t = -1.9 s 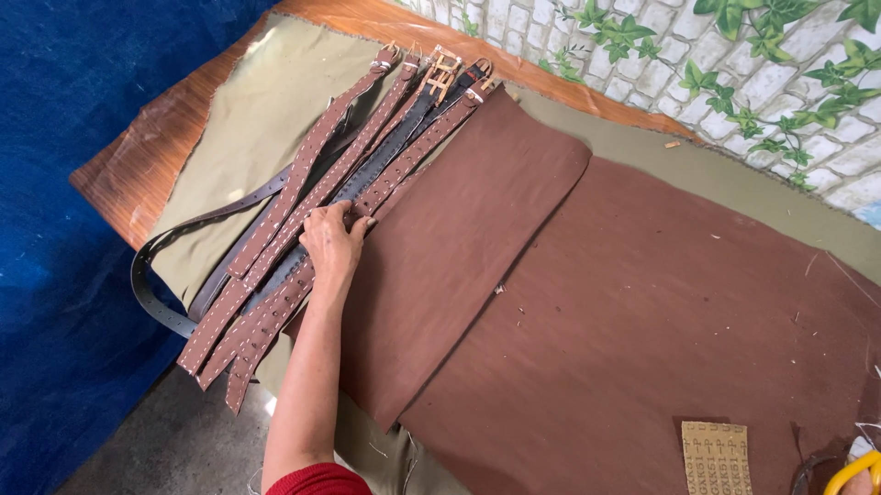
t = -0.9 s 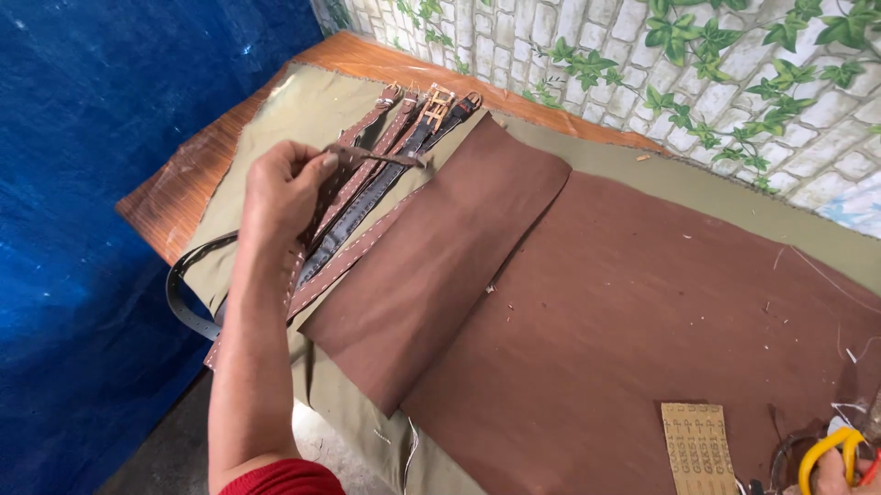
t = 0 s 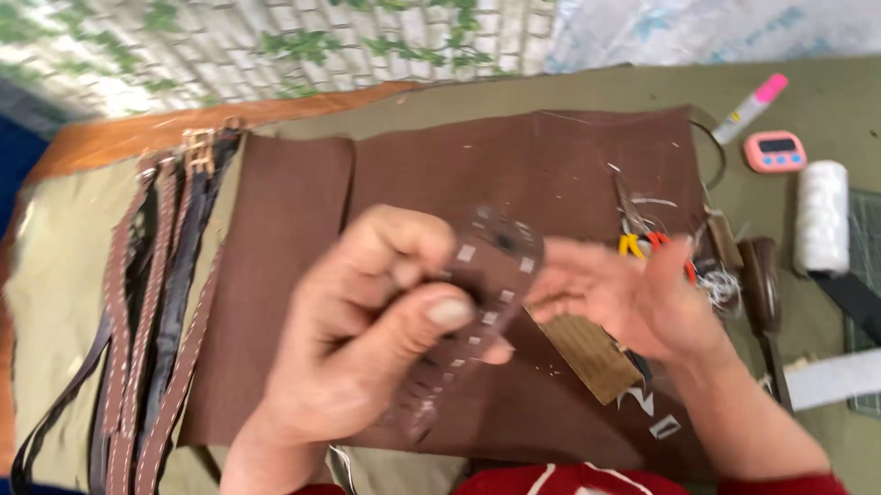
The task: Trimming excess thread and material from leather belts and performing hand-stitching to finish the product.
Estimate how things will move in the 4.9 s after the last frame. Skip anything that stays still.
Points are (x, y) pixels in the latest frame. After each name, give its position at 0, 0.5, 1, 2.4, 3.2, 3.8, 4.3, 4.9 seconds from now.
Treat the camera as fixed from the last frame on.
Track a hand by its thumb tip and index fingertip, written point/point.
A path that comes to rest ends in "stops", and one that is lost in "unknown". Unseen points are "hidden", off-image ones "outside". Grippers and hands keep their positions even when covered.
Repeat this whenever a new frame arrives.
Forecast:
brown stitched leather belt with punched holes: (485, 275) (554, 260) (487, 274) (483, 262) stops
scissors with red and yellow handles: (644, 242) (644, 242) (644, 242) (704, 278) (510, 349) (493, 372) (474, 329) (488, 317)
tan sandpaper sheet: (586, 349) (586, 349) (586, 349) (614, 308) (591, 355) stops
bunch of leather and thread scraps: (674, 323) (674, 323) (674, 323) (658, 325) (661, 311) stops
left hand: (447, 305)/(450, 269) (541, 342)/(550, 310) (421, 372)/(423, 357) (623, 355)/(613, 313) (507, 354)/(487, 363) (437, 365)/(428, 346) (461, 372)/(438, 341) (458, 371)/(437, 342)
right hand: (677, 243)/(544, 253) (624, 70)/(633, 59) (577, 176)/(603, 142) (715, 316)/(719, 267) (559, 400)/(556, 375) (553, 384)/(530, 356) (529, 355)/(510, 329) (548, 339)/(525, 326)

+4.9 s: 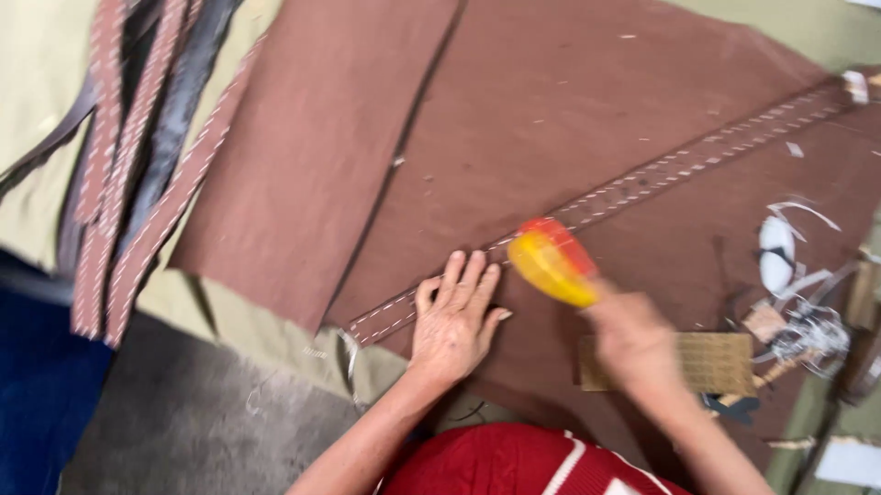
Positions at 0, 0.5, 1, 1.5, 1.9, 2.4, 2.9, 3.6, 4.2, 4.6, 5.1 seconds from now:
scissors with red and yellow handles: (562, 267) (636, 220) (634, 219) (589, 231) (751, 241) (783, 293) stops
small awl with wooden handle: (863, 292) (863, 292) (863, 292) (863, 292) (863, 292) (858, 266) (813, 315) (611, 293) (741, 153) (688, 163) (629, 191)
left hand: (505, 311)/(494, 270) (494, 335)/(478, 296) (491, 332)/(478, 294) (493, 332)/(481, 293) (489, 328)/(475, 289) (537, 291)/(541, 267) (639, 317)/(649, 302) (611, 285)/(616, 272) (574, 294)/(572, 243) stops
right hand: (609, 313)/(591, 289) (650, 269)/(656, 239) (656, 272)/(642, 262) (600, 279)/(616, 254) (744, 287)/(771, 267) (850, 287)/(863, 278) (803, 322)/(815, 295) (656, 312)/(642, 273) (730, 187)/(749, 155) (707, 194)/(714, 165) (671, 218)/(663, 189)

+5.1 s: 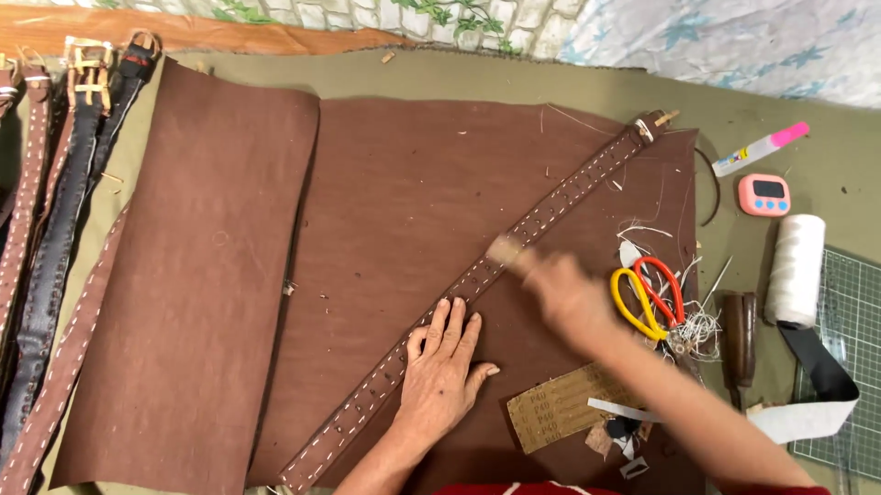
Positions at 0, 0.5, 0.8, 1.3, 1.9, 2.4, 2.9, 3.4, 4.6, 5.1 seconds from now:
brown stitched leather belt with punched holes: (465, 292) (465, 292) (469, 304) (474, 317) (529, 274) (549, 333) (559, 336) (560, 337) (546, 314) (527, 304)
small awl with wooden handle: (509, 256) (539, 243) (661, 239) (638, 292) (658, 325) (591, 349) (588, 342) (588, 341) (552, 341) (543, 321)
left hand: (495, 365)/(477, 316) (489, 360)/(478, 318) (444, 354)/(444, 321) (450, 319)/(445, 303) (553, 275)/(535, 251) (546, 321)/(553, 306) (552, 332)/(560, 313) (549, 329)/(557, 310) (526, 326)/(541, 312) (521, 303)/(527, 294)
right hand: (550, 270)/(533, 249) (557, 267)/(560, 242) (663, 262)/(667, 241) (651, 315)/(649, 284) (642, 328)/(626, 317) (590, 363)/(574, 336) (591, 364)/(579, 327) (590, 364)/(578, 326) (558, 349)/(536, 327) (547, 328)/(528, 302)

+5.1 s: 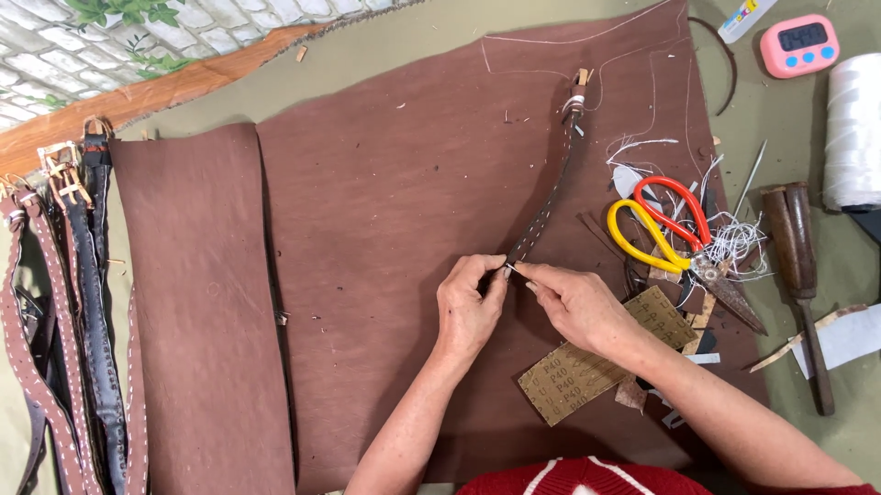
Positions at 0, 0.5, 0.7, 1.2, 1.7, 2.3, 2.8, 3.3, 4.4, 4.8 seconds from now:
brown stitched leather belt with punched holes: (498, 275) (499, 274) (497, 275) (496, 275) (496, 274) (493, 304) (499, 314) (504, 321) (559, 337) (559, 340)
small awl with wooden handle: (531, 283) (529, 278) (529, 279) (530, 280) (529, 280) (568, 284) (544, 291) hidden hidden hidden
left hand: (502, 271)/(505, 261) (504, 270)/(503, 262) (505, 270)/(502, 256) (507, 274)/(503, 259) (507, 273)/(505, 257) (498, 270)/(496, 257) (497, 282)/(497, 269) (498, 288)/(500, 277) (553, 336)/(549, 333) (558, 330)/(553, 330)
right hand: (539, 288)/(514, 266) (538, 286)/(511, 266) (536, 284)/(511, 265) (539, 285)/(512, 264) (536, 287)/(512, 265) (573, 294)/(553, 269) (537, 292)/(522, 288) (526, 291)/(513, 292) (548, 301)/(534, 301) (546, 299)/(533, 300)

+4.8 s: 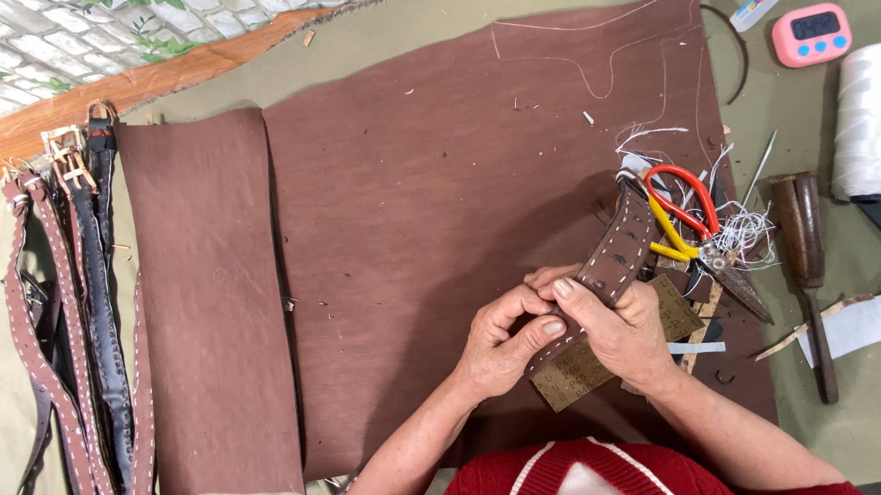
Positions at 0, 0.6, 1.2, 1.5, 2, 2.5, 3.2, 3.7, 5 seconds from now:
brown stitched leather belt with punched holes: (567, 327) (567, 313) (569, 314) (592, 319) (574, 310) (571, 314) (551, 286) (545, 290) (531, 289)
left hand: (567, 318)/(561, 318) (562, 326)/(551, 319) (581, 329)/(561, 329) (611, 334)/(591, 337) (573, 330)/(580, 321) (578, 337)/(588, 301) (549, 292)/(554, 294) (536, 290)/(543, 277) (529, 300)/(533, 279)
right hand: (555, 287)/(542, 288) (552, 290)/(538, 297) (572, 282)/(554, 295) (578, 281)/(554, 283) (576, 290)/(550, 295) (569, 290)/(548, 297) (575, 301)/(550, 286) (567, 312)/(551, 311) (549, 300)/(546, 289)

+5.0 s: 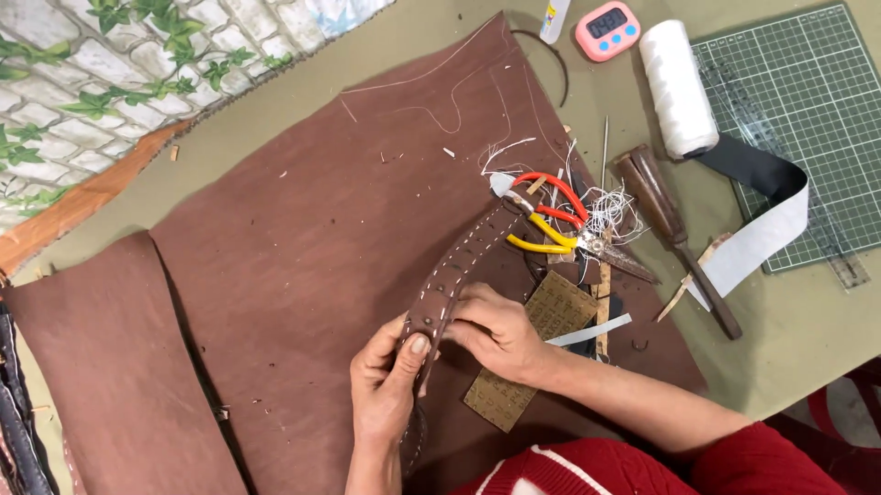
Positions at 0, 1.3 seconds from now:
brown stitched leather belt with punched holes: (424, 330) (457, 319)
left hand: (423, 342)/(425, 320) (438, 355)/(427, 326)
right hand: (441, 336)/(439, 325) (466, 322)/(449, 319)

